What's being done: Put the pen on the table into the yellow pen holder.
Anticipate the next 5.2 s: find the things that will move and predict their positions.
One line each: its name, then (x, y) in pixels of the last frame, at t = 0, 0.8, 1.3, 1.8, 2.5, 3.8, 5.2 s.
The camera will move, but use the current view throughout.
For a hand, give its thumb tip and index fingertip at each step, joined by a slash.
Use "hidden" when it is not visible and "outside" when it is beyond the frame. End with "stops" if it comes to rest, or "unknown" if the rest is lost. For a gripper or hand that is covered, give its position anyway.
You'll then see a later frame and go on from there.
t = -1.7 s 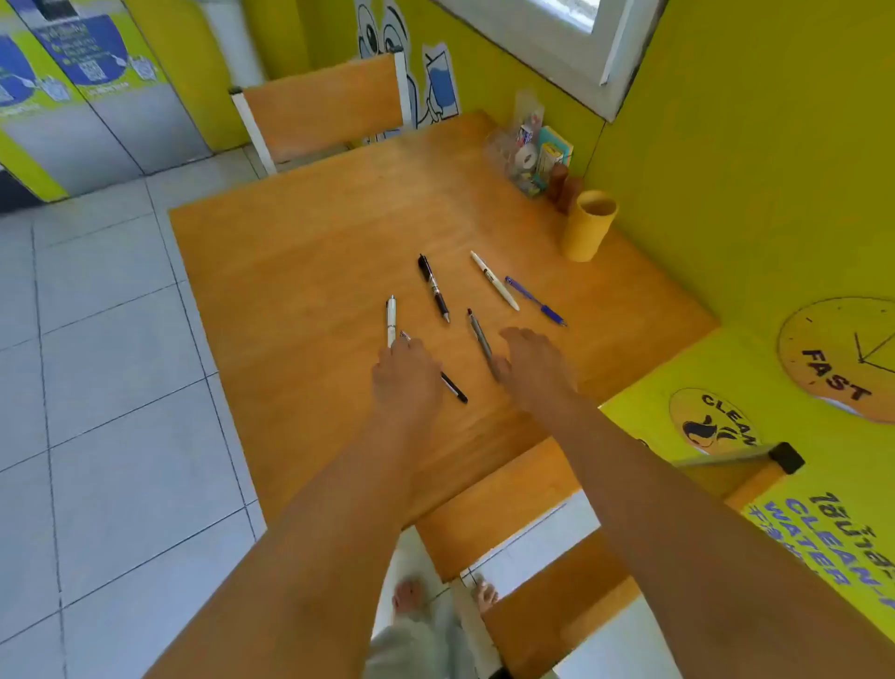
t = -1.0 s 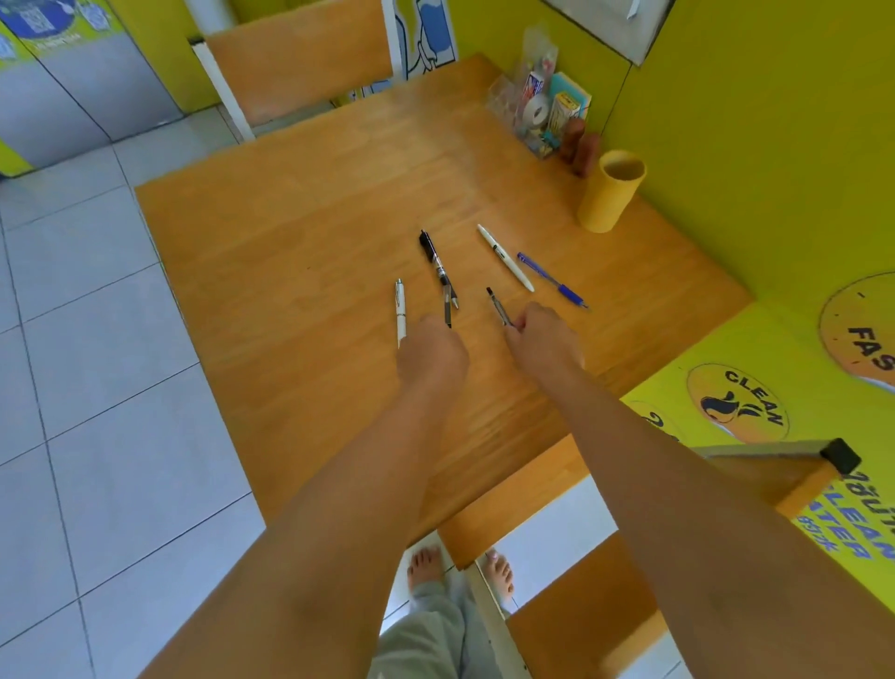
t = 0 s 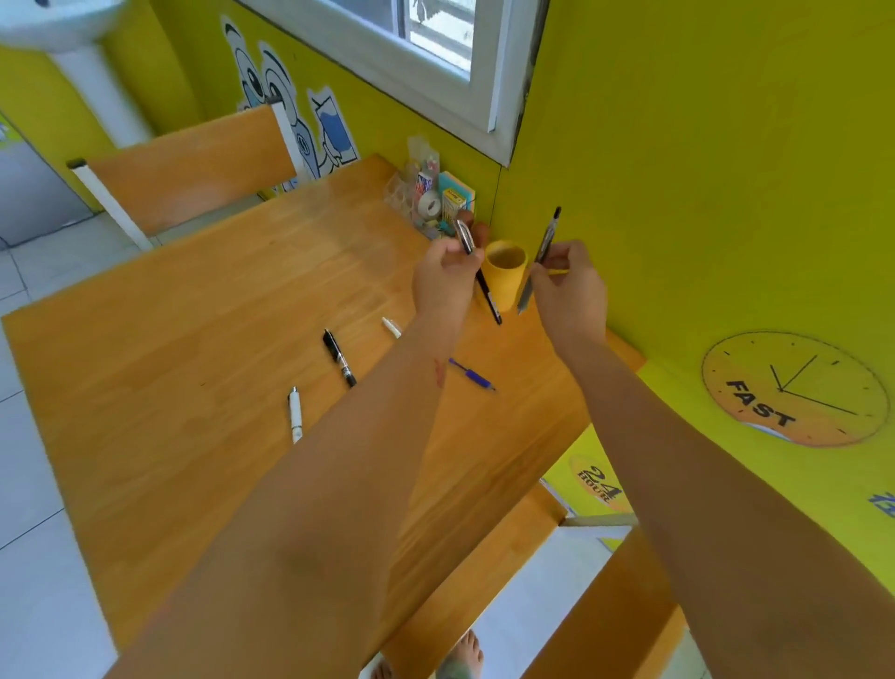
slim black pen: (480, 274) (491, 241) (492, 241) (492, 241) (492, 241) (492, 241) hidden
gray pen: (538, 260) (511, 239) (526, 240) (526, 240) (526, 240) (526, 240) hidden
thick white pen: (295, 417) (295, 417) (295, 417) (297, 413) (318, 383) (444, 306) (490, 239)
black and silver click pen: (340, 358) (340, 358) (340, 358) (340, 358) (390, 351) (496, 272) (510, 221)
slim white pen: (393, 329) (393, 329) (393, 329) (393, 329) (395, 337) (507, 278) (526, 238)
left hand: (481, 252)/(474, 254) (485, 222)/(481, 224) (387, 330)/(373, 315) (300, 424)/(264, 414) (316, 395)/(307, 403) (439, 290)/(434, 292) (464, 249)/(443, 237)
right hand: (537, 264)/(546, 258) (514, 246)/(521, 236) (466, 300)/(469, 282) (347, 380)/(357, 358) (405, 364)/(419, 350) (492, 273)/(503, 281) (517, 241)/(549, 217)

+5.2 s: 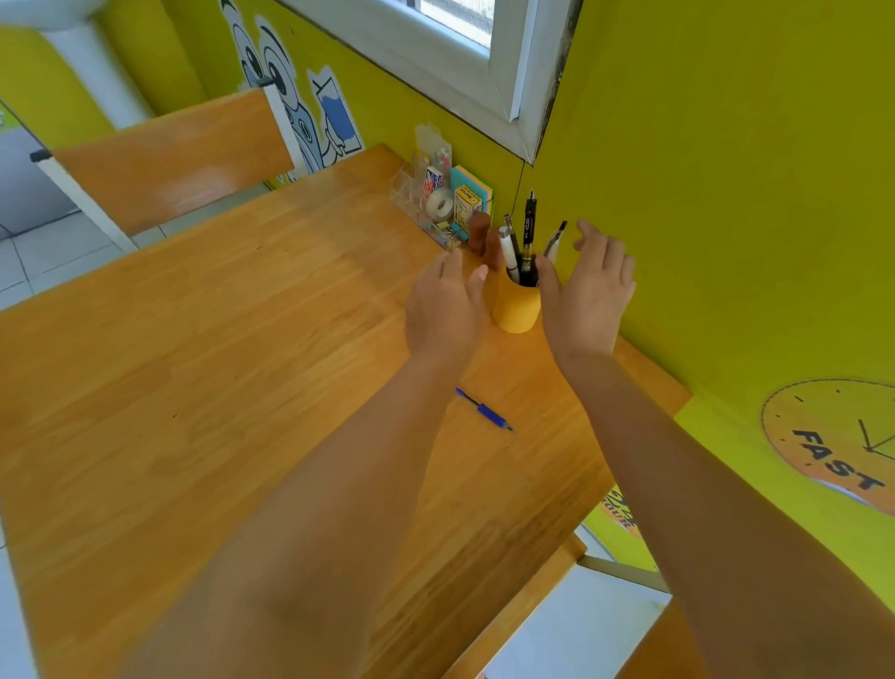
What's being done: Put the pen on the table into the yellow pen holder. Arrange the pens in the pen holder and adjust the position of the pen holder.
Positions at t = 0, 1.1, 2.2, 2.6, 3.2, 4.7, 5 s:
blue pen: (484, 409) (505, 324) (549, 254) (554, 234) hidden (563, 255) (548, 249)
left hand: (478, 266)/(453, 248) (429, 427)/(405, 389) (529, 300)/(506, 272) (535, 300)/(504, 269) (533, 300)/(501, 262) (534, 300)/(505, 272) (529, 303)/(502, 272)
right hand: (543, 258)/(583, 228) (504, 343)/(513, 341) (512, 268)/(581, 240) (517, 233)/(541, 213) (516, 217)/(524, 211) (523, 257)/(561, 235) (509, 250)/(548, 219)

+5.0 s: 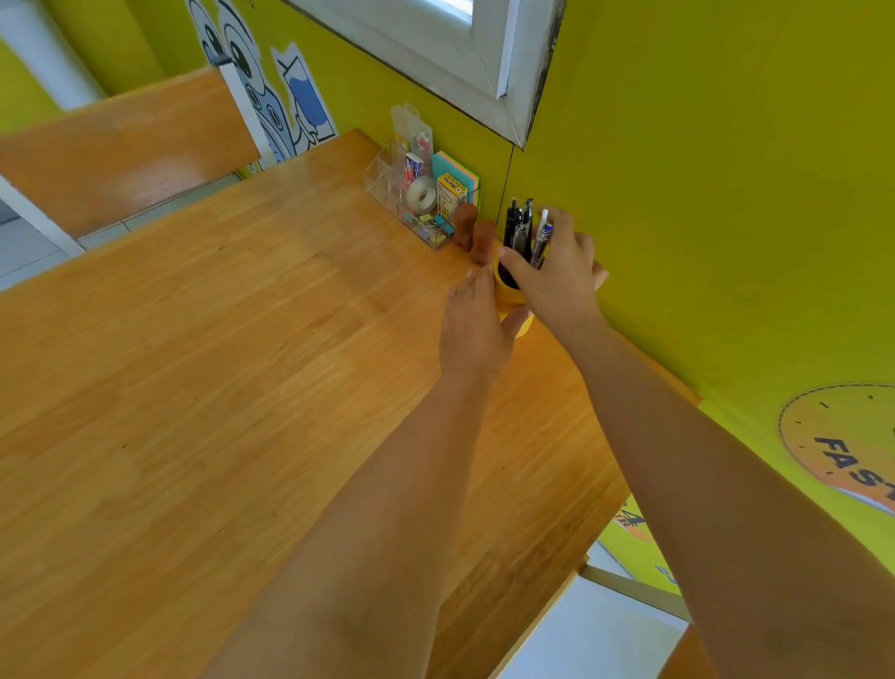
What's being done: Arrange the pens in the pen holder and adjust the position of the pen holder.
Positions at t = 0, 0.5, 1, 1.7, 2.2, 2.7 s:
right hand: (499, 246)/(542, 209) (500, 235)/(543, 210) (540, 261)/(568, 210) (523, 256)/(531, 240) (559, 272)/(566, 241) (522, 238)/(519, 223)

